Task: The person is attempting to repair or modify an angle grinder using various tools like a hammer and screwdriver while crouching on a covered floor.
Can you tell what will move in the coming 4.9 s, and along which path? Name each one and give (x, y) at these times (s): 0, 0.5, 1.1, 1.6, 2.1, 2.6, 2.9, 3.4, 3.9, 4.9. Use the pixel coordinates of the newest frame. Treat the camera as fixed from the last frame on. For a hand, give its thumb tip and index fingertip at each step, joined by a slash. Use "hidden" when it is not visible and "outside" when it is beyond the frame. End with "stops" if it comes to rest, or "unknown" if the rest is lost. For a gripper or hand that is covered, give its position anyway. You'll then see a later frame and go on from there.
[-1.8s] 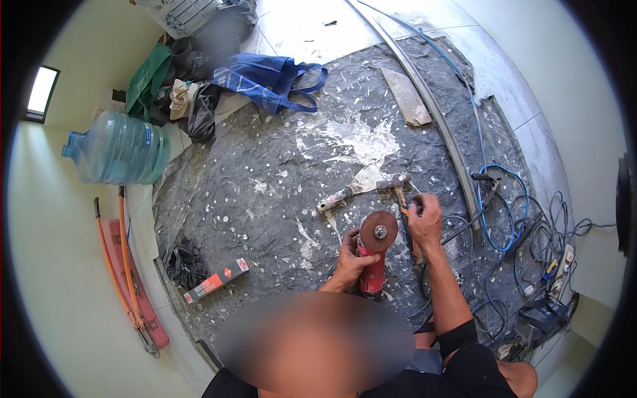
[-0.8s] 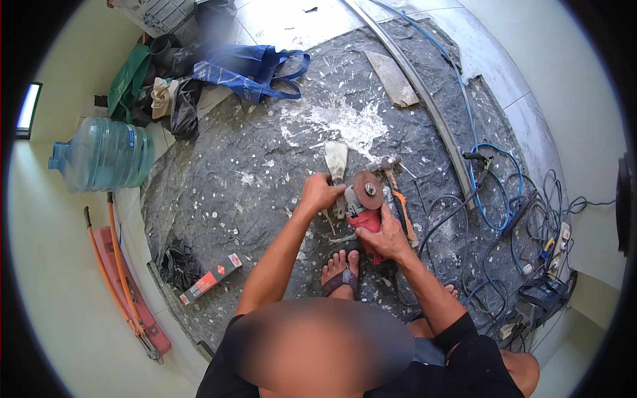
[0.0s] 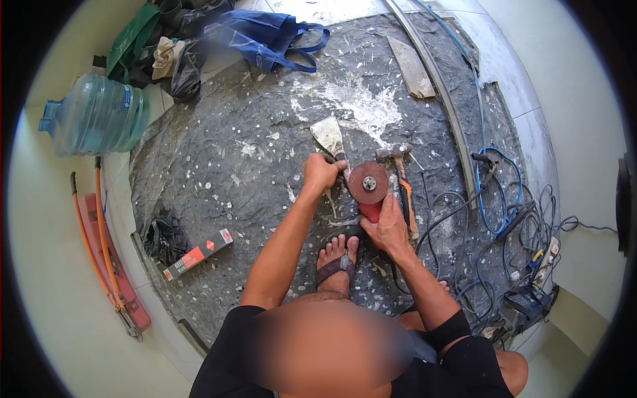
red angle grinder: (371, 203) (367, 203) (370, 203) (379, 201) (380, 206) (380, 212) (381, 212) (375, 211) (376, 205) (383, 209)
left hand: (344, 163)/(338, 171) (344, 172)/(337, 179) (349, 175)/(340, 178) (355, 177)/(365, 190) (380, 197)/(376, 194) (387, 215)/(366, 187) (380, 210)/(366, 190) (374, 204)/(363, 191) (375, 205)/(366, 192) (379, 206)/(358, 191)
right hand: (364, 218)/(388, 187) (360, 220)/(386, 189) (363, 218)/(388, 187) (371, 216)/(389, 187) (368, 218)/(399, 191) (378, 229)/(390, 194) (363, 202)/(396, 166) (369, 198)/(384, 165) (363, 202)/(388, 164) (369, 198)/(374, 154)

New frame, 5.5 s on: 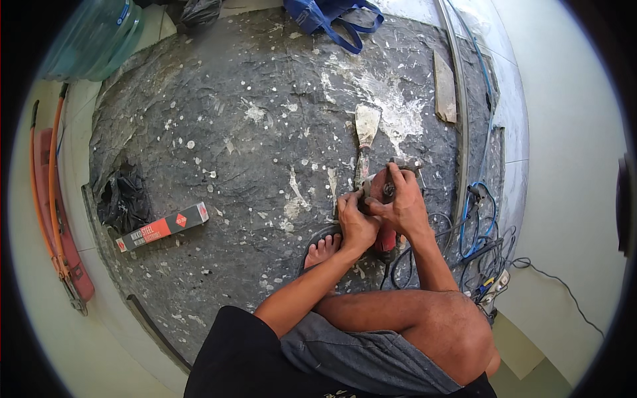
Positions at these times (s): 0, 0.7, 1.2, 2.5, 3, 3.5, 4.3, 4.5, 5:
red angle grinder: (384, 221) (378, 217) (381, 219) (380, 217) (375, 206) (376, 209) (376, 221) (378, 213) (382, 213)
thin dark metal rod: (422, 204) (422, 204) (422, 204) (422, 204) (422, 204) (422, 204) (422, 204) (421, 191) (412, 181)
left hand: (376, 210)/(360, 192) (371, 208)/(355, 191) (372, 207)/(358, 190) (371, 204)/(364, 192) (376, 204)/(357, 182) (372, 217)/(371, 179) (388, 164)/(376, 167) (391, 167)/(376, 171) (386, 166)/(381, 168)
right hand: (373, 205)/(393, 164) (366, 205)/(388, 165) (370, 202)/(390, 166) (369, 197)/(396, 164) (375, 184)/(395, 165) (375, 180)/(405, 169) (378, 188)/(404, 174) (420, 193)/(428, 192) (423, 166)/(420, 172)

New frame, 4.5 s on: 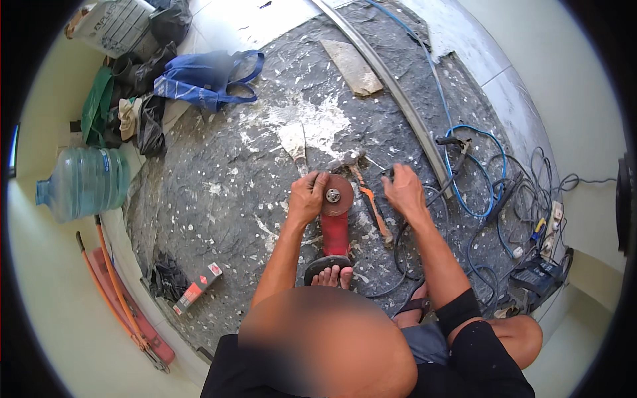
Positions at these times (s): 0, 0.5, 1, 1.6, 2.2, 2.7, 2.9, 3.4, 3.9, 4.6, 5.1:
hammer with orange handle: (366, 192) (366, 192) (366, 192) (362, 188) (350, 117) (341, 117) (344, 118) (347, 114) (350, 127) (349, 98) (338, 130)
thin dark metal rod: (386, 175) (338, 179) (323, 175) (324, 173) (324, 172) (325, 170) (324, 170) (325, 170) (325, 169) (319, 175) (313, 179)
left hand: (327, 174)/(323, 184) (318, 177)/(321, 179) (325, 184)/(326, 182) (329, 188)/(328, 187) (331, 188)/(330, 189) (331, 188)/(329, 188) (331, 188)/(329, 188) (330, 187)/(329, 188) (330, 187)/(329, 188) (330, 191)/(329, 189) (331, 192)/(329, 191)
right hand: (385, 178)/(395, 172) (340, 160)/(346, 165) (320, 169)/(329, 167) (366, 179)/(382, 176) (368, 128)/(359, 109) (364, 117)/(345, 111) (365, 116)/(350, 112) (363, 116)/(357, 117) (365, 111)/(357, 110) (364, 105)/(354, 98) (348, 124)/(335, 119)

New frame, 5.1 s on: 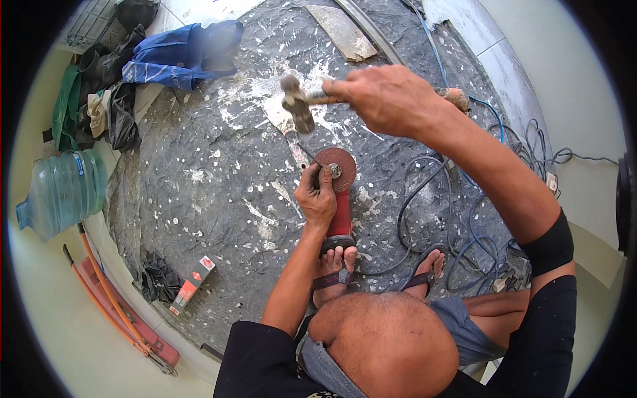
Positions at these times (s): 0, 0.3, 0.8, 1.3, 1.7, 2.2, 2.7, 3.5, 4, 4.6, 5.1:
hammer with orange handle: (340, 97) (365, 117) (380, 152) (380, 158) stops
thin dark metal rod: (309, 154) (302, 168) (275, 189) (277, 197) stops
paint-covered putty scraper: (288, 129) (288, 129) (288, 129) (288, 129) (306, 112) (303, 121) stops
left hand: (328, 168)/(326, 167) (324, 172)/(325, 175) (291, 187)/(295, 195) (301, 141)/(321, 158) (314, 134)/(316, 160) (340, 199)/(319, 163) (342, 190)/(313, 170) (340, 188)/(316, 172) (346, 184)/(322, 169) (340, 176)/(325, 165) (334, 177)/(324, 173)
right hand: (350, 90)/(333, 85) (375, 131)/(365, 111) (375, 159)/(388, 151) (326, 184)/(344, 142) (333, 191)/(346, 140) (328, 192)/(326, 146) (329, 189)/(343, 141) (319, 196)/(336, 142) (327, 158)/(348, 137) (320, 159)/(352, 137) (317, 175)/(346, 135)

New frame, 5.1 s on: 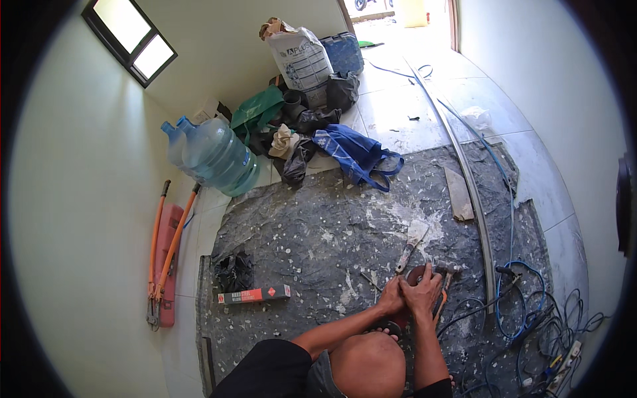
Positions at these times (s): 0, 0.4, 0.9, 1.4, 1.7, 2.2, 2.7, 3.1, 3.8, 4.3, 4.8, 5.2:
red angle grinder: (408, 297) (407, 299) (409, 297) (409, 297) (410, 297) (409, 300) (403, 297) (393, 297) (405, 291) stops
black sunglasses: hidden hidden hidden hidden hidden hidden hidden hidden (396, 363) (372, 367) (428, 237) (420, 186)
left hand: (411, 290)/(405, 284) (409, 290)/(403, 284) (409, 289)/(404, 281) (408, 288)/(404, 282) (410, 291)/(405, 282) (414, 299)/(405, 279) (403, 302)/(397, 283) (315, 289)/(311, 266) (364, 220)/(365, 208) (384, 227)/(387, 217) (407, 240)/(411, 235) (395, 205)/(401, 201)
right hand: (402, 279)/(432, 264) (402, 281)/(430, 264) (401, 279)/(430, 264) (402, 280)/(430, 265) (403, 280)/(434, 268) (404, 283)/(432, 268) (402, 284)/(424, 263) (393, 269)/(400, 257) (418, 315)/(417, 310) (375, 379)/(381, 376) (436, 258)/(439, 261) (433, 226)/(450, 211)

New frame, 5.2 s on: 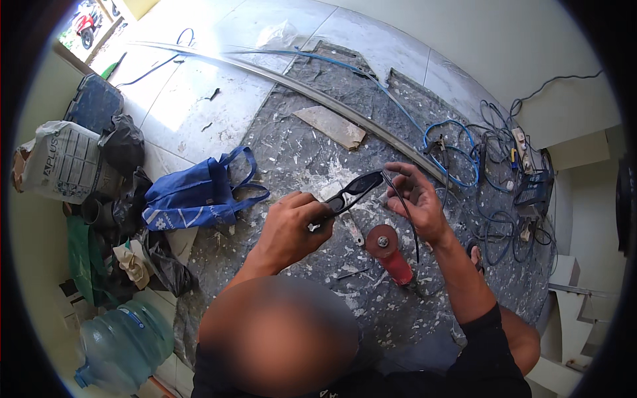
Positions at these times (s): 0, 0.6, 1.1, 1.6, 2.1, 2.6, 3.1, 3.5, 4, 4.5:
black sunglasses: (356, 191) (367, 239) (404, 289) (457, 322) (490, 351) (477, 369) hidden hidden hidden hidden
left hand: (327, 222)/(329, 213) (294, 251)/(294, 241) (277, 305)/(291, 273) (305, 303)/(269, 274) (324, 397)/outside unknown
right hand: (388, 203)/(385, 170) (409, 203)/(413, 192) (454, 283)/(467, 249) (499, 270)/(514, 234) (546, 349)/(573, 313) (566, 362)/(585, 329) unknown

